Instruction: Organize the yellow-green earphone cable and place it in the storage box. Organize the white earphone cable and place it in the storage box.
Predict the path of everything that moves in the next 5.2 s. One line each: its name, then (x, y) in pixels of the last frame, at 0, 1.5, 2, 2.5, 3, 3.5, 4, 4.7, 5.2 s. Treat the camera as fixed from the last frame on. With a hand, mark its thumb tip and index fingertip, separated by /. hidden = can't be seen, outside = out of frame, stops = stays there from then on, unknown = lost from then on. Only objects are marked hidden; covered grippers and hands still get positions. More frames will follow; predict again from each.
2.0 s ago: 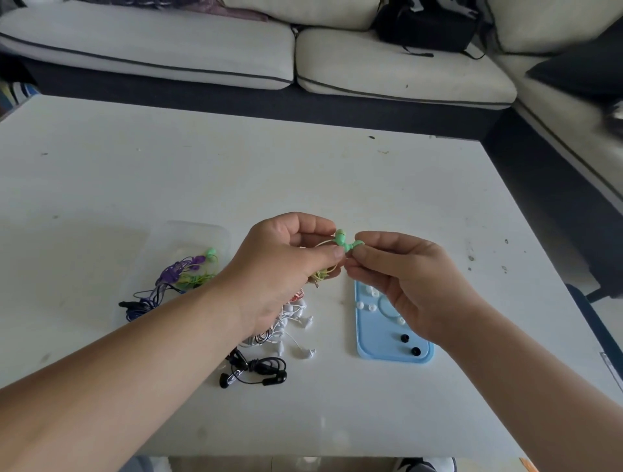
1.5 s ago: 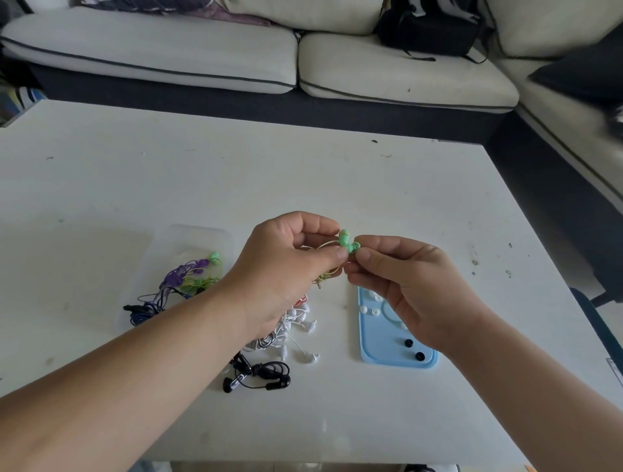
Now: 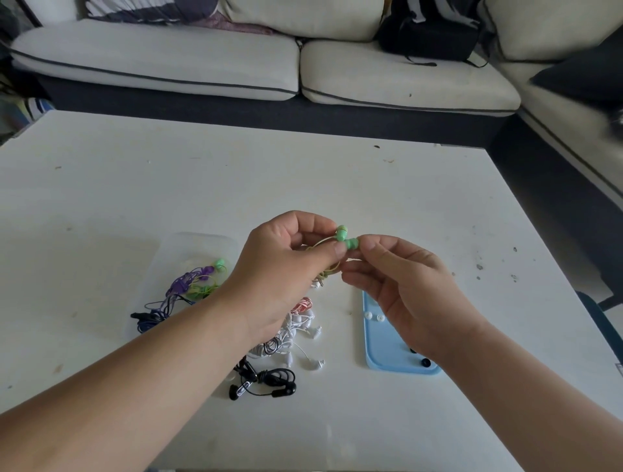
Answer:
yellow-green earphones: (330, 262) (213, 256) (217, 266) stops
green ear tip: (353, 243) (216, 251) hidden hidden hidden hidden hidden hidden hidden
white earphones: hidden hidden hidden hidden (294, 237) (295, 266) (309, 270) (371, 336) (343, 315)
left hand: (344, 250)/(335, 231) (207, 248)/(209, 236) (211, 234)/(211, 222) (274, 305)/(290, 306) (299, 236)/(300, 233) (297, 274)/(323, 267) (345, 268)/(353, 266) (423, 300)/(431, 302) (389, 276)/(388, 286)
right hand: (366, 245)/(353, 250) (262, 266)/(258, 271) (271, 258)/(263, 263) (315, 303)/(299, 313) (303, 296)/(309, 274) (330, 279)/(308, 266) (344, 277)/(334, 279) (431, 317)/(414, 295) (404, 279)/(391, 286)

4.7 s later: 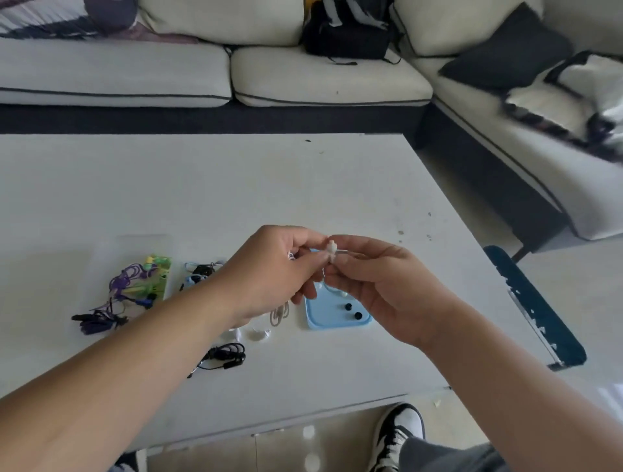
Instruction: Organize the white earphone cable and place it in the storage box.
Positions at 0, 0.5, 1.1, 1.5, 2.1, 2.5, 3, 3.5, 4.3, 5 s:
white earphones: (292, 290) (271, 279) (280, 273) (279, 272) (275, 272) (279, 285) (269, 289) (259, 289) (263, 276) (263, 273)
left hand: (329, 252)/(336, 253) (305, 240)/(304, 248) (292, 246)/(303, 235) (294, 239)/(298, 243) (294, 238)/(293, 236) (290, 237)/(292, 240) (291, 245)/(291, 247) (284, 246)/(290, 241) (285, 232)/(290, 228) (283, 225)/(286, 221)
right hand: (338, 265)/(325, 251) (317, 241)/(311, 250) (312, 259)/(310, 257) (307, 246)/(301, 255) (302, 252)/(296, 255) (295, 253)/(295, 257) (323, 280)/(321, 283) (323, 276)/(320, 288) (303, 239)/(297, 235) (298, 234)/(294, 235)

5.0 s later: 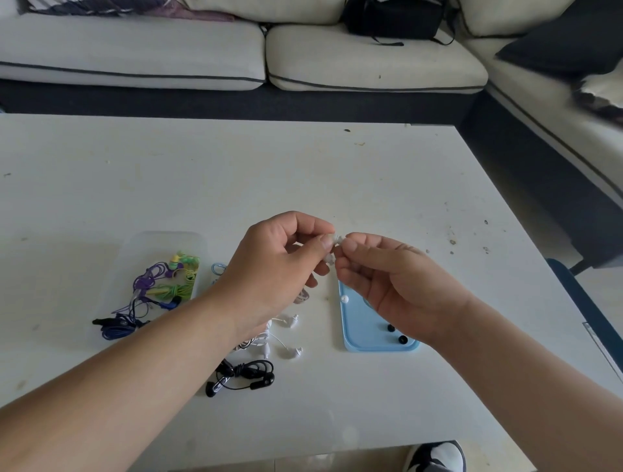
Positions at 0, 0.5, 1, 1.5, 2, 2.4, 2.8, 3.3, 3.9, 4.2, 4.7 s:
white earphones: (303, 292) (303, 291) (308, 292) (300, 295) (303, 288) (303, 283) (301, 284) (312, 288) (305, 282) (227, 258) (122, 328)
white ear tip: (342, 240) (335, 236) (338, 240) (331, 242) (321, 238) (319, 229) (325, 232) (328, 232) (314, 231) (241, 209) hidden
white ear tip: (345, 299) (345, 299) (345, 299) (345, 299) (337, 273) (331, 250) (334, 254) (336, 252) (321, 245) (243, 225) hidden
left hand: (328, 236)/(333, 232) (323, 235)/(327, 234) (331, 242)/(332, 237) (327, 256)/(324, 239) (319, 253)/(314, 235) (320, 243)/(310, 216) (325, 243)/(314, 217) (326, 247)/(315, 228) (311, 245)/(302, 227) (242, 222)/(230, 202) (157, 292)/(166, 283)
right hand: (347, 249)/(341, 250) (338, 246)/(332, 248) (350, 240)/(343, 242) (353, 278)/(357, 291) (348, 290)/(345, 298) (337, 259)/(331, 253) (346, 262)/(333, 252) (343, 257)/(336, 253) (330, 250)/(320, 253) (275, 255)/(272, 265) (174, 268)/(167, 278)

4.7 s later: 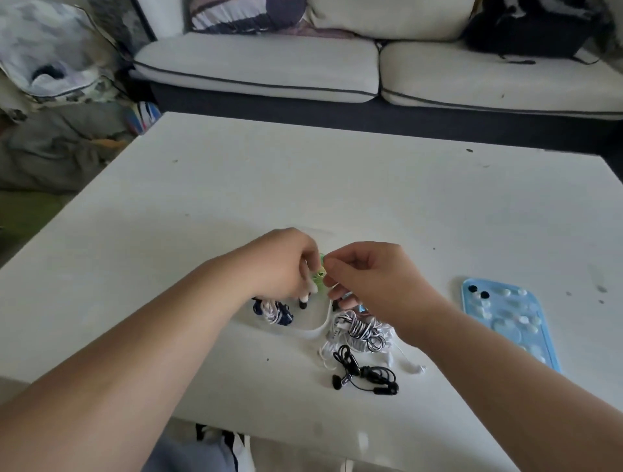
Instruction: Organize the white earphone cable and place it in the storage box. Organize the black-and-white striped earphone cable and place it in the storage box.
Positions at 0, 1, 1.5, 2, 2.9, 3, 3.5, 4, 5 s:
white earphones: (274, 308) (316, 317) hidden hidden hidden hidden hidden (304, 297) (304, 297)
black-and-white striped earphones: (364, 331) (364, 331) (376, 337) (406, 264) (425, 279) (425, 299) (441, 298) (494, 336) (482, 358)
black ear tip: (545, 388) (545, 388) (545, 388) (545, 388) (545, 388) (545, 388) (545, 388) (545, 388) (535, 333)
left hand: (304, 282)/(313, 276) (312, 293)/(319, 294) (368, 325)/(394, 320) (411, 262)/(449, 267) (467, 272)/(471, 279) (470, 275)/(468, 281) (470, 263)/(485, 252) (547, 301)/(548, 294) (542, 329)/(552, 322)
right hand: (332, 264)/(325, 272) (377, 281)/(373, 293) (414, 303)/(401, 315) (448, 253)/(428, 268) (478, 277)/(472, 271) (480, 279)/(470, 278) (512, 291)/(492, 289) (564, 320)/(552, 333) (564, 392)/(555, 399)

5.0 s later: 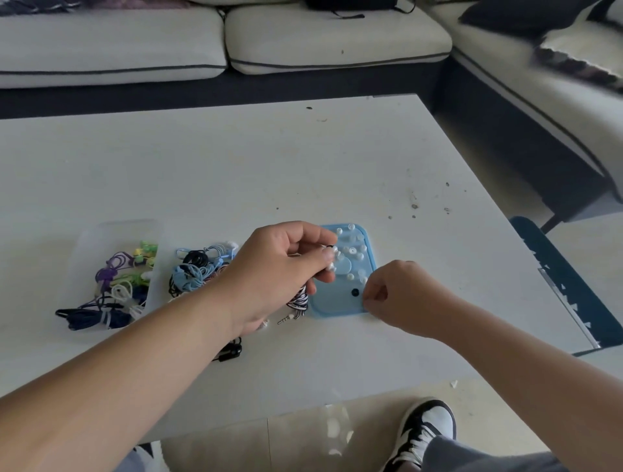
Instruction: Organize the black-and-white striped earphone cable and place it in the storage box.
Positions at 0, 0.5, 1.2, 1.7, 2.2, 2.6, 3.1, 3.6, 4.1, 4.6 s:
black-and-white striped earphones: (300, 294) (257, 280) (244, 275) (237, 237) (255, 271) (253, 274) (240, 240) (236, 240) (236, 238) (253, 269)
black ear tip: (328, 258) (305, 231) (279, 220) (277, 214) (285, 220) (287, 220) (283, 219) (279, 214) (279, 214) (285, 218)
left hand: (327, 253)/(334, 245) (293, 238)/(295, 226) (269, 225)/(272, 216) (274, 224)/(270, 216) (278, 230)/(281, 222) (277, 226)/(277, 217) (274, 227)/(274, 221) (272, 226)/(270, 219) (273, 224)/(271, 217) (275, 226)/(279, 214)
right hand: (376, 298)/(371, 307) (311, 242)/(309, 240) (287, 229)/(282, 232) (287, 224)/(281, 225) (291, 226)/(289, 230) (297, 227)/(294, 229) (293, 224)/(287, 228) (287, 221)/(278, 225) (291, 224)/(283, 226) (296, 221)/(284, 224)

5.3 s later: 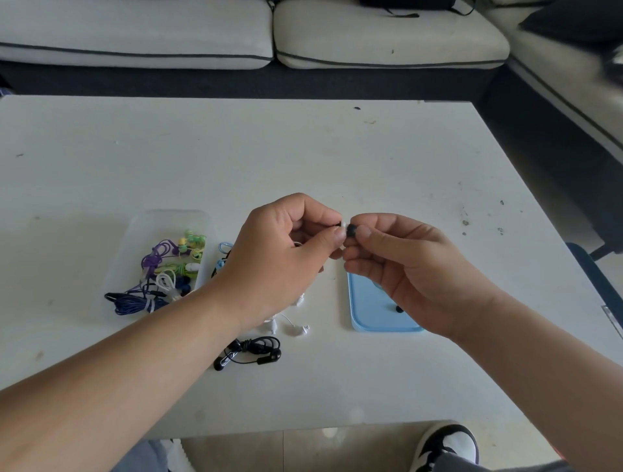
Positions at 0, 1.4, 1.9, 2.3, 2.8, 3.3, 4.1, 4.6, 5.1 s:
black-and-white striped earphones: (299, 245) hidden (301, 246) (300, 244) hidden hidden (310, 284) (307, 287) (299, 242)
left hand: (336, 236)/(337, 228) (337, 236)/(338, 228) (335, 236)/(336, 230) (336, 235)/(333, 229) (338, 234)/(342, 223) (339, 237)/(342, 229) (343, 247)/(343, 238) (342, 244)/(339, 239) (342, 238)/(340, 230)
right hand: (362, 236)/(347, 233) (360, 237)/(354, 239) (354, 238)/(345, 238) (355, 232)/(344, 235) (361, 228)/(356, 233) (368, 232)/(352, 234) (364, 237)/(354, 243) (364, 237)/(354, 236) (369, 238)/(358, 225)

